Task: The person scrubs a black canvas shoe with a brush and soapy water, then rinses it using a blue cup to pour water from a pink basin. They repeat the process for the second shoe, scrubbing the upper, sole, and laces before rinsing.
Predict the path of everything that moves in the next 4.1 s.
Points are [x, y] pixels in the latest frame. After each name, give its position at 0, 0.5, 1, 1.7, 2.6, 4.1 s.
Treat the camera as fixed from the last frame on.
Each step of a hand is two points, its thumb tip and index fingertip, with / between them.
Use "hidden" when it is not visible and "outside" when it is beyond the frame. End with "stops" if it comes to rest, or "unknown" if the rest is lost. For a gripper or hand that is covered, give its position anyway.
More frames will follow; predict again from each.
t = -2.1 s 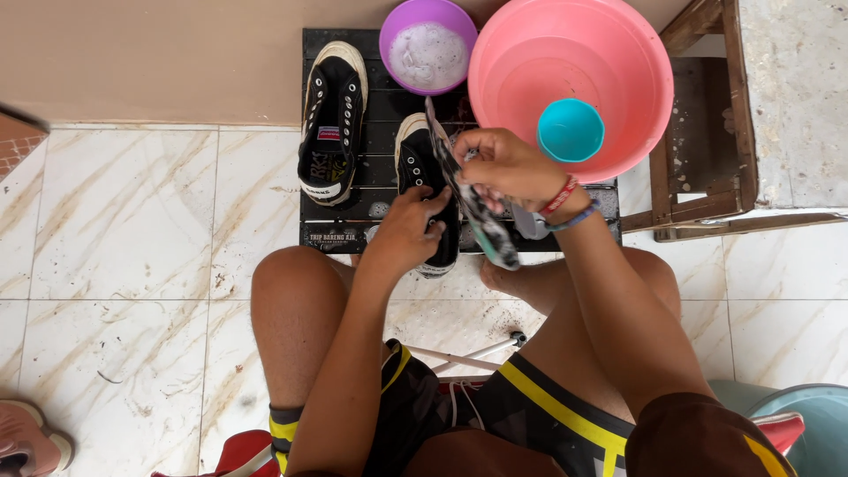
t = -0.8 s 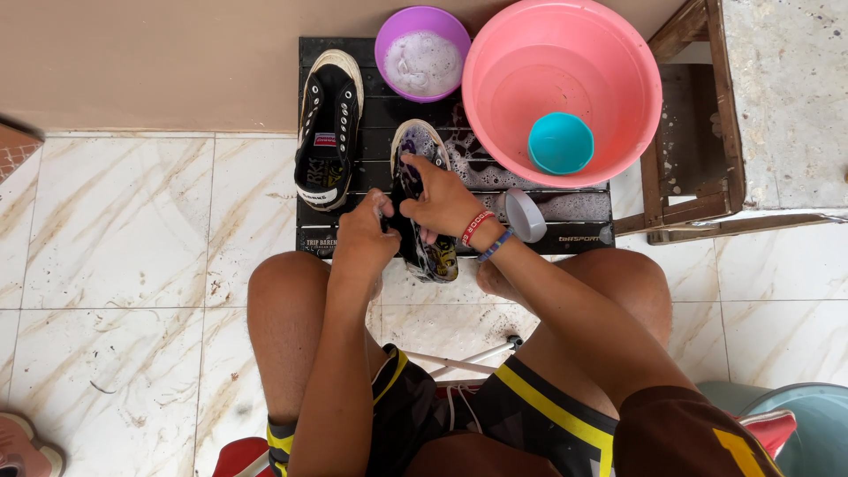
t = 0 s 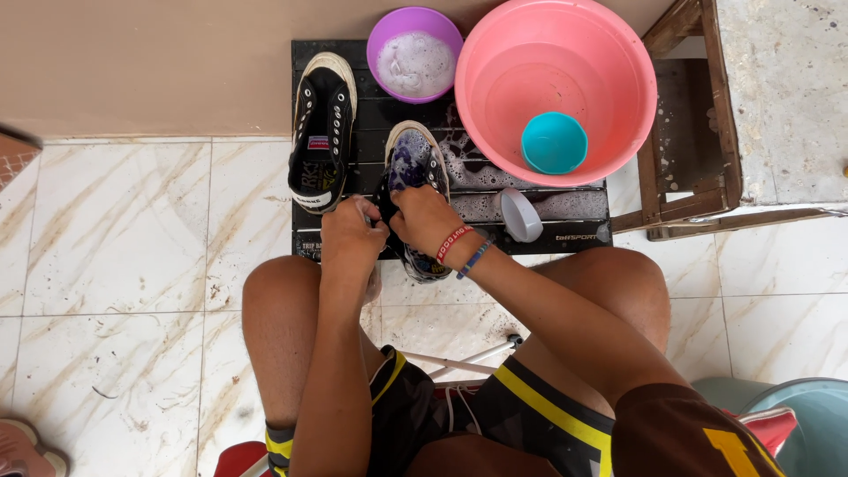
black canvas shoe: [419, 196] [419, 200] [418, 200] [402, 205] [419, 191] [329, 115]
black canvas shoe: [322, 133] [322, 133] [322, 133] [322, 133] [320, 125] [218, 91]
dark printed insole: [417, 192] [423, 210] [422, 211] [402, 223] [422, 206] [323, 129]
left hand: [377, 224]/[375, 219] [408, 222]/[387, 189] [409, 208]/[399, 192] [386, 196]/[400, 215] [353, 189]/[280, 146] [247, 152]/[185, 133]
right hand: [400, 212]/[398, 213] [440, 173]/[440, 162] [418, 199]/[445, 163] [385, 182]/[424, 177] [404, 163]/[419, 155] [335, 86]/[366, 78]

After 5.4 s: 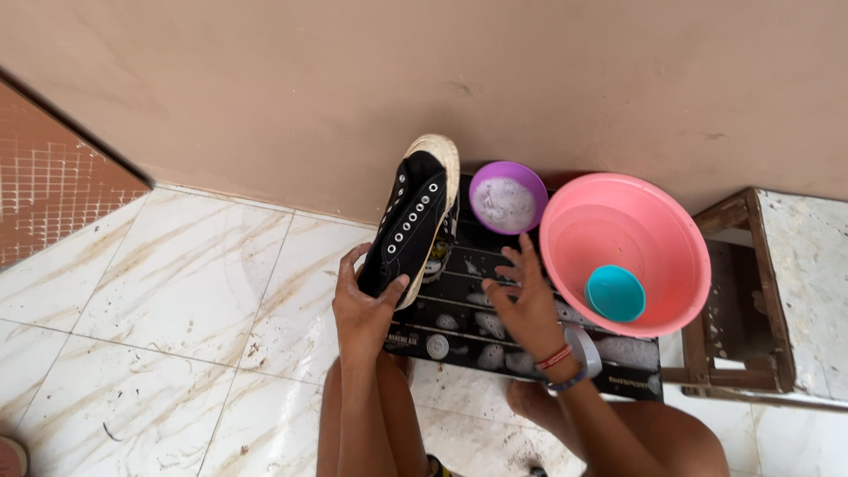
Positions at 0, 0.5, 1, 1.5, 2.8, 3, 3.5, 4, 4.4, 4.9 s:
black canvas shoe: [411, 223] [487, 317] [496, 325] [489, 320] [498, 322] [497, 322] [493, 323] [497, 326] [501, 316] [500, 317]
dark printed insole: [425, 286] [425, 286] [425, 286] [425, 286] [425, 286] [425, 286] [452, 326] [458, 331] [460, 337] [446, 328]
left hand: [407, 275]/[370, 242] [438, 352]/[430, 296] [460, 340]/[468, 289] [446, 337]/[461, 291] [441, 335]/[431, 294] [439, 337]/[431, 294] [445, 350]/[436, 290] [440, 349]/[438, 293] stops
right hand: [487, 284]/[526, 234] [555, 306]/[584, 244] [546, 347]/[539, 287] [529, 336]/[526, 290] [480, 348]/[453, 315] [464, 320]/[454, 298] [459, 309]/[455, 297] [464, 307]/[461, 303] [456, 318]/[448, 319] [449, 303]/[449, 307]

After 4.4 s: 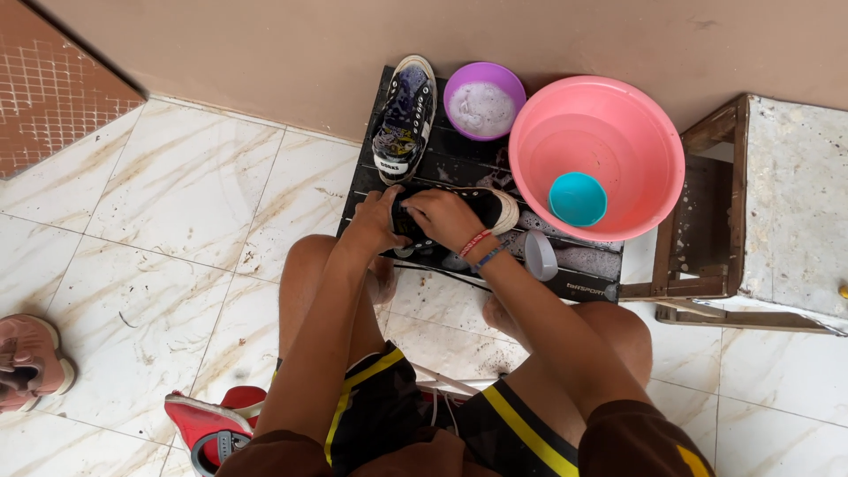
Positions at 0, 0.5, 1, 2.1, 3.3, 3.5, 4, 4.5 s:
black canvas shoe: [464, 216] [463, 217] [461, 222] [449, 234] [447, 226] stops
dark printed insole: [408, 220] [405, 219] [410, 218] [413, 205] [392, 143] [390, 147] [398, 140] [395, 135]
left hand: [403, 242]/[399, 187] [400, 242]/[400, 188] [402, 241]/[405, 187] [414, 247]/[409, 207] [412, 163]/[373, 116] [413, 174]/[370, 108] [416, 169]/[387, 112] [423, 149]/[383, 114]
right hand: [413, 210]/[406, 211] [415, 202]/[414, 207] [423, 202]/[415, 203] [420, 175]/[412, 170] [449, 161]/[441, 156] [470, 149]/[456, 150] [471, 145]/[456, 148] [439, 253]/[440, 237]

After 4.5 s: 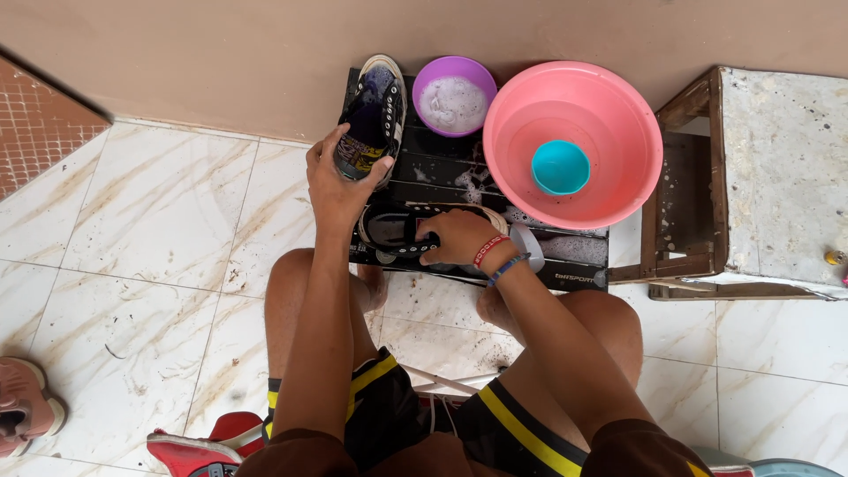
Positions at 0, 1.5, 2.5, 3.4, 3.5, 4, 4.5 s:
black canvas shoe: [427, 232] [435, 225] [431, 205] [440, 203] [441, 204] [440, 204] [430, 198]
pale blue scrub brush: [527, 246] [527, 246] [527, 246] [527, 246] [527, 246] [520, 253] [504, 202]
left hand: [390, 154]/[345, 122] [444, 258]/[421, 209] [404, 195]/[410, 180] [430, 194]/[445, 164] [435, 202]/[450, 165] [438, 224]/[428, 213] [456, 234]/[443, 182]
right hand: [419, 259]/[419, 241] [450, 240]/[453, 224] [464, 175]/[464, 177] [479, 177]/[476, 169] [493, 187]/[492, 180] [511, 260]/[532, 248] [513, 188]/[511, 192]

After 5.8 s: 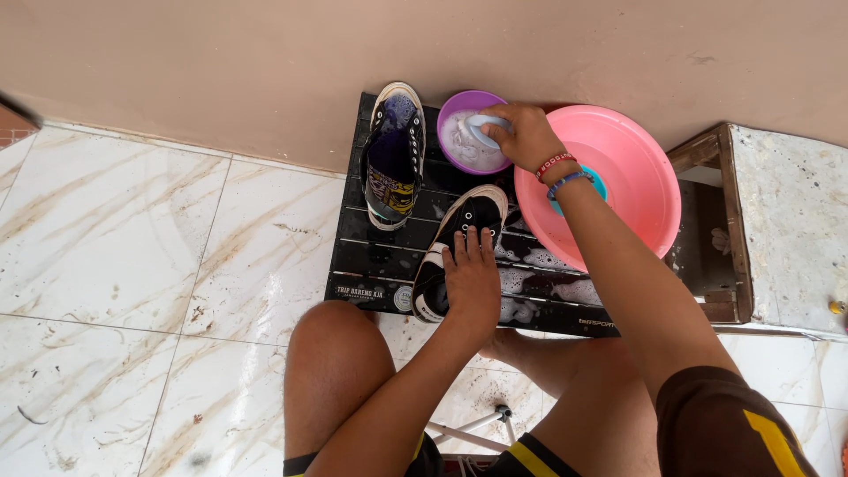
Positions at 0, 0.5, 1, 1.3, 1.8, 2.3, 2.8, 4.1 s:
pale blue scrub brush: [485, 130] [473, 133] [467, 135] [470, 133] [471, 131] [473, 129] [479, 177] [468, 245]
left hand: [473, 285]/[485, 231] [499, 298]/[480, 237] [504, 298]/[481, 236] [503, 298]/[480, 237] [505, 298]/[481, 236] [502, 299]/[481, 236] [507, 302]/[488, 238] [478, 314]/[489, 286]
right hand: [484, 126]/[479, 113] [469, 126]/[469, 117] [466, 130]/[462, 121] [471, 128]/[472, 120] [471, 121]/[472, 114] [471, 126]/[474, 113] [482, 179]/[474, 160] [448, 246]/[451, 253]

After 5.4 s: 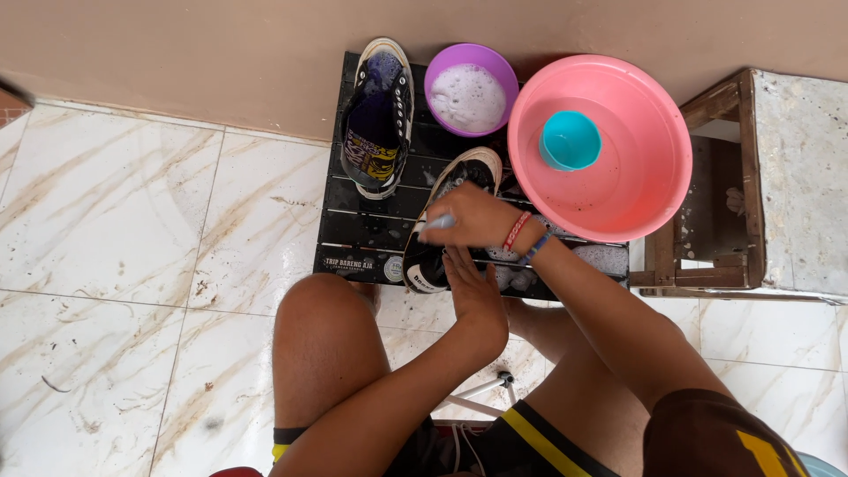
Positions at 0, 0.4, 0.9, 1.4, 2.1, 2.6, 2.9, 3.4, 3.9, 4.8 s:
pale blue scrub brush: [439, 223] [434, 232] [435, 223] [442, 197] [428, 242] [424, 226] [419, 249] [417, 245] [444, 201] [436, 221]
left hand: [485, 302]/[489, 262] [497, 318]/[493, 263] [487, 308]/[494, 262] [479, 300]/[487, 260] [507, 308]/[496, 263] [499, 303]/[494, 260] [503, 306]/[495, 271] [511, 305]/[494, 262] [493, 300]/[486, 257] [508, 307]/[497, 260]
right hand: [422, 236]/[432, 237] [422, 242]/[431, 247] [422, 234]/[420, 237] [432, 206]/[432, 204] [411, 252]/[408, 253] [411, 242]/[407, 240] [407, 261]/[410, 261] [404, 258]/[403, 258] [437, 210]/[440, 202] [431, 237]/[433, 224]

